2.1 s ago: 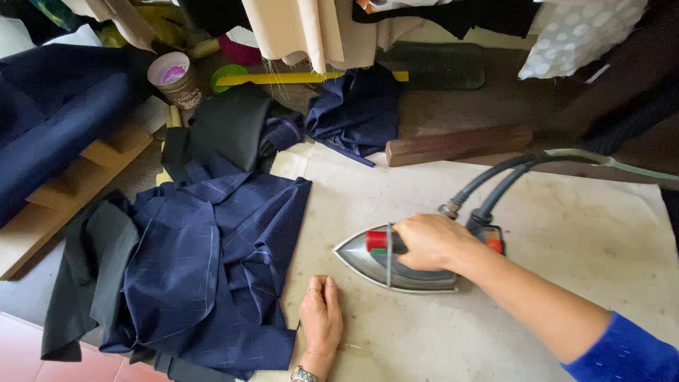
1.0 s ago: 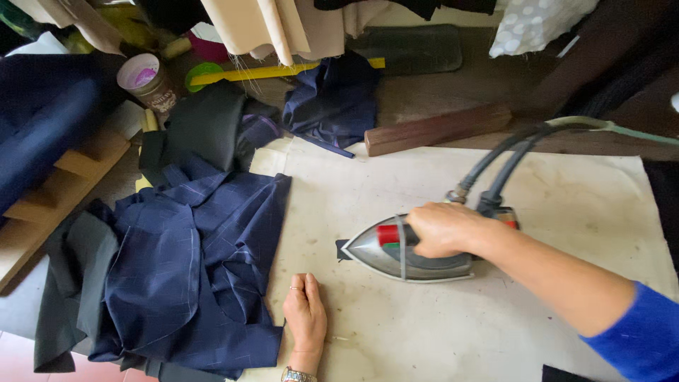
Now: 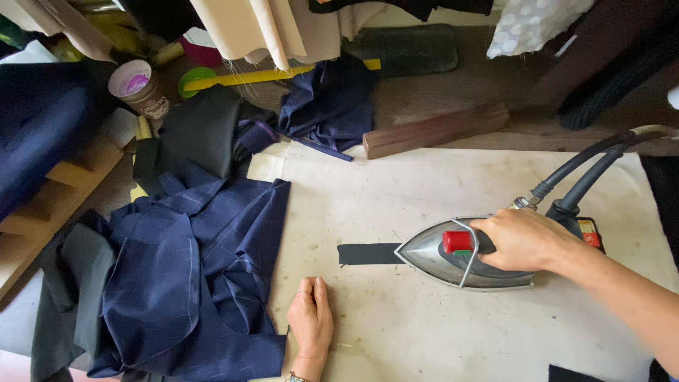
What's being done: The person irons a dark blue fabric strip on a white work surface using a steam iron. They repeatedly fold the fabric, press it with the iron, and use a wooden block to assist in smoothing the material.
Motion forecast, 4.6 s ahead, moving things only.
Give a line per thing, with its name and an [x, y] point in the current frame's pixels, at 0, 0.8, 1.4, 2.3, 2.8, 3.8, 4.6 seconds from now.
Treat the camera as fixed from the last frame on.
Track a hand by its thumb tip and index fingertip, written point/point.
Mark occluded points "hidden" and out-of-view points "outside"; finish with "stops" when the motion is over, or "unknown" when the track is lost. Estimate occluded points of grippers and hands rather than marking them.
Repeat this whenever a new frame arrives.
steam iron with red button: [486, 255] [392, 253] [375, 259] [502, 262] [468, 258] [418, 257] [416, 246]
left hand: [318, 283]/[321, 291] [315, 283]/[319, 293] [306, 286]/[317, 296] [314, 288]/[322, 298] [314, 286]/[323, 297] [319, 229]/[324, 233] [413, 147]/[401, 126]
right hand: [481, 258]/[485, 242] [381, 251]/[386, 241] [370, 258]/[377, 248] [503, 265]/[507, 261] [461, 260]/[464, 251] [409, 257]/[413, 244] [405, 251]/[413, 243]

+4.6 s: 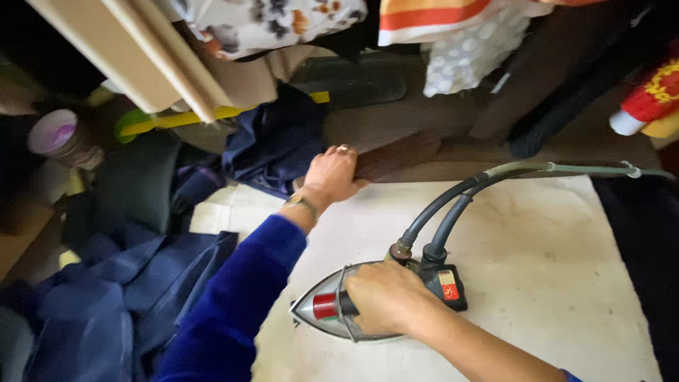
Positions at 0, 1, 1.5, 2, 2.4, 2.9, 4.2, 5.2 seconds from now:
steam iron with red button: [369, 303] [327, 328] [326, 330] [326, 332] [327, 327] [329, 324] [437, 321] [436, 317]
brown wooden block: [371, 164] [183, 367] [185, 368] [184, 371] [188, 365] stops
left hand: [366, 183]/[352, 160] [215, 365]/[181, 370] stops
right hand: [356, 312]/[366, 298] [302, 333]/[312, 312] [303, 331]/[314, 321] [301, 332]/[313, 321] [307, 331]/[316, 313] [308, 329]/[321, 311] [422, 329]/[437, 318] [418, 323]/[422, 307]

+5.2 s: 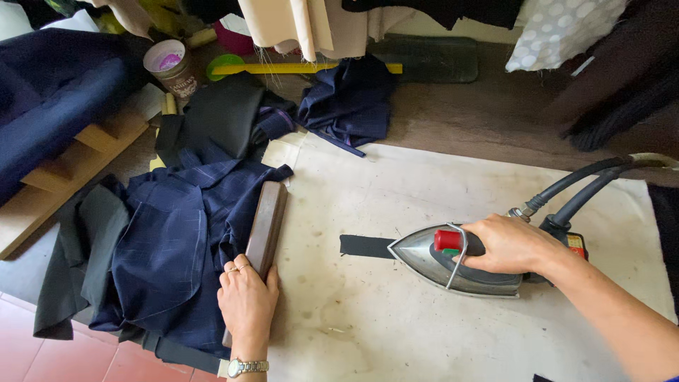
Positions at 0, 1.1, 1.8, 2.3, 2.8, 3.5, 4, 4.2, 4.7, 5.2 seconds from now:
steam iron with red button: [477, 260] [389, 247] [512, 269] [606, 258] [568, 213] [560, 206] [558, 209] [559, 205] [561, 208] [565, 206]
brown wooden block: [258, 256] [258, 256] [298, 248] [406, 249] [407, 250] [409, 279] [413, 251] [413, 249] [413, 270] [414, 262]
left hand: [273, 269]/[243, 265] [274, 267]/[245, 264] [309, 267]/[289, 251] [398, 266]/[399, 236] [406, 266]/[401, 236] [403, 294]/[409, 260] [420, 267]/[412, 237] [420, 256]/[412, 236] [408, 286]/[418, 252] [409, 282]/[418, 251]
right hand: [460, 261]/[465, 252] [370, 246]/[380, 238] [500, 271]/[517, 266] [588, 235]/[608, 241] [547, 186]/[581, 201] [541, 182]/[575, 186] [540, 182]/[572, 181] [541, 181]/[575, 182] [542, 181]/[574, 181] [546, 180]/[574, 171]

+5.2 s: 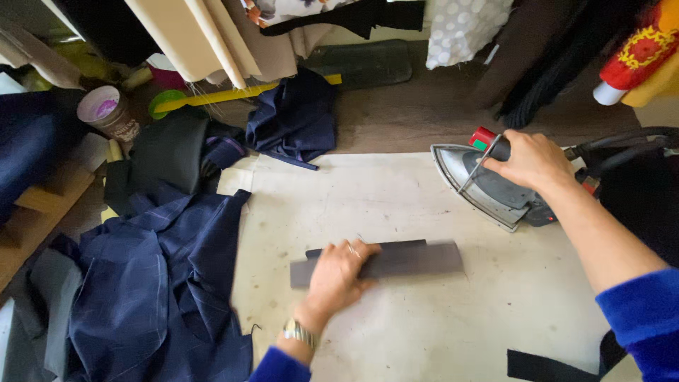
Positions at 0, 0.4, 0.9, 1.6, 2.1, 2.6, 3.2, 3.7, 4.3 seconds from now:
brown wooden block: [377, 264] [394, 318] stops
dark fabric strip: [373, 246] [374, 252] [375, 254] [371, 244] [334, 180] [318, 181] stops
dark fabric strip: [581, 374] [581, 374] [581, 374] [581, 374] [581, 374] [581, 374] [408, 241] [331, 190] [323, 193]
left hand: [375, 285]/[377, 253] [358, 263]/[354, 250] [340, 258]/[336, 247] [327, 249]/[327, 238] [290, 191]/[295, 177] [303, 206]/[300, 190] [402, 235]/[399, 227] [290, 182]/[290, 178] [310, 228]/[298, 204]
right hand: [482, 163]/[506, 150] [424, 236]/[421, 223] [417, 254]/[420, 245] [419, 242]/[417, 234] [388, 173]/[388, 166] [547, 351]/[540, 330] [401, 237]/[401, 235] [384, 196]/[382, 191] [426, 196]/[420, 192]

